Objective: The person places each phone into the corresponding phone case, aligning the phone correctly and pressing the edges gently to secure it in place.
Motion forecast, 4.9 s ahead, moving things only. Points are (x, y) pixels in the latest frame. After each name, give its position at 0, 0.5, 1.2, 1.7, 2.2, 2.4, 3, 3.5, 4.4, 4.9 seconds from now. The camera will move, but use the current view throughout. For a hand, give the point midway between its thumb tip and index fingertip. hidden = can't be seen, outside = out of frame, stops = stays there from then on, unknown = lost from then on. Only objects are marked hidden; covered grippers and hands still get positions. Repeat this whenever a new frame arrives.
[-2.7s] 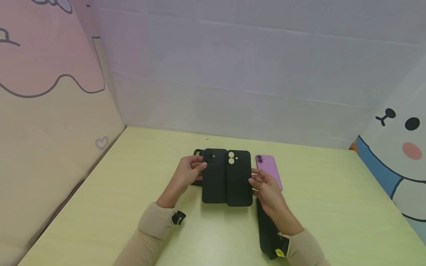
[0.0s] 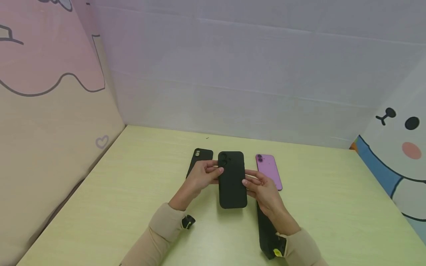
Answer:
black smartphone: (232, 180) (229, 178) (227, 175) (228, 176) (227, 177) (230, 184) (236, 188) (240, 181) (240, 186) (239, 186)
black phone case: (232, 180) (229, 178) (227, 175) (228, 176) (227, 177) (230, 184) (236, 188) (240, 181) (240, 186) (239, 186)
left hand: (222, 166) (219, 163) (217, 162) (217, 161) (216, 160) (222, 166) (230, 173) (228, 192) (219, 194) (219, 194)
right hand: (242, 176) (238, 181) (236, 188) (236, 190) (234, 188) (240, 177) (251, 168) (258, 163) (261, 165) (260, 166)

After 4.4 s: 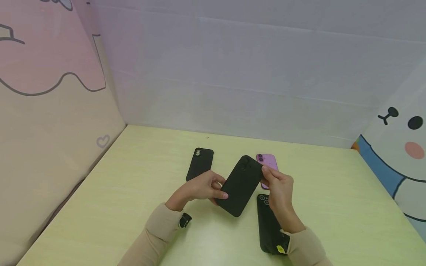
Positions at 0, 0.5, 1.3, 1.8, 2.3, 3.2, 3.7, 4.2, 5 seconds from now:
black smartphone: (240, 185) (240, 186) (232, 191) (232, 198) (235, 194) (241, 185) (238, 185) (230, 184) (233, 171)
black phone case: (240, 185) (240, 186) (232, 191) (232, 198) (235, 194) (241, 185) (238, 185) (230, 184) (233, 171)
left hand: (220, 194) (219, 194) (229, 175) (233, 180) (233, 184) (226, 178) (223, 177) (219, 169) (211, 160)
right hand: (262, 165) (261, 166) (253, 170) (243, 170) (249, 167) (260, 163) (259, 167) (251, 173) (256, 170)

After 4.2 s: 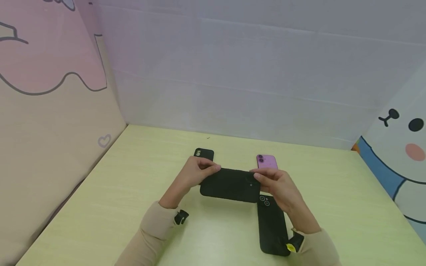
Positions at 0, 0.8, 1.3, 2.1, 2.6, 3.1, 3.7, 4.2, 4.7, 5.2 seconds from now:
black smartphone: (230, 185) (234, 171) (231, 182) (235, 175) (234, 190) (234, 200) (233, 204) (232, 206) stops
black phone case: (230, 185) (234, 171) (231, 182) (235, 175) (234, 190) (234, 200) (233, 204) (232, 206) stops
left hand: (219, 169) (211, 160) (212, 158) (227, 183) (227, 199) (227, 211) (224, 219) (221, 222) (221, 224) (215, 187)
right hand: (252, 174) (256, 171) (243, 186) (244, 183) (240, 201) (237, 212) (235, 218) (237, 228) (239, 230) (254, 192)

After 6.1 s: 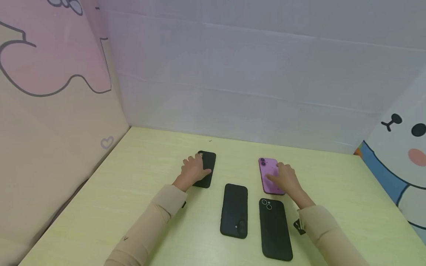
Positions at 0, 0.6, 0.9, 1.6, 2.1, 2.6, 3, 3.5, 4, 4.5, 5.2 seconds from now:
black phone case: (204, 169) (204, 169) (205, 168) (209, 167) (208, 167) (208, 165) (210, 158) (216, 152) (225, 153) (232, 153) (235, 155)
pink smartphone: (272, 176) (271, 175) (270, 175) (270, 175) (271, 174) (271, 173) (273, 168) (268, 162) (258, 158) (251, 157) (250, 156)
left hand: (203, 163) (205, 171) (204, 168) (203, 162) (202, 159) (202, 157) (202, 152) (207, 148) (215, 149) (221, 149) (225, 150)
right hand: (272, 171) (267, 178) (267, 176) (269, 171) (278, 171) (277, 169) (280, 165) (275, 159) (266, 156) (257, 155) (253, 153)

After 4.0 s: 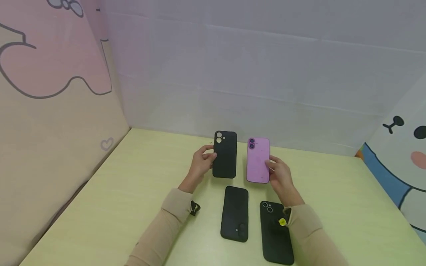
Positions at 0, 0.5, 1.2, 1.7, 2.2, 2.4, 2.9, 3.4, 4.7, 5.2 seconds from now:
black phone case: (225, 154) (231, 155) (235, 156) (237, 156) (239, 156) (239, 156) (240, 157) (240, 157) (245, 153) (244, 154)
pink smartphone: (258, 160) (251, 159) (250, 158) (251, 157) (250, 158) (243, 157) (240, 157) (240, 157) (245, 153) (244, 154)
left hand: (215, 150) (221, 151) (225, 151) (227, 153) (229, 154) (229, 155) (230, 156) (232, 156) (237, 166) (235, 165)
right hand: (266, 158) (257, 157) (253, 155) stops

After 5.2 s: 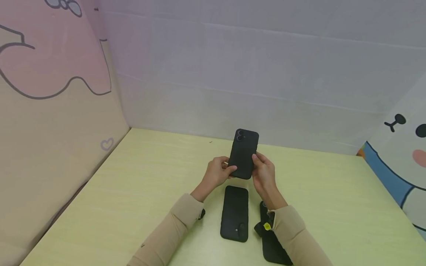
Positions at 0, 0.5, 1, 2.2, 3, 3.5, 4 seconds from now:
left hand: (235, 165) (235, 165) (237, 165) (232, 167) (223, 155) (222, 152) (221, 152)
right hand: (251, 152) (252, 154) (253, 152) (262, 149) (260, 155) stops

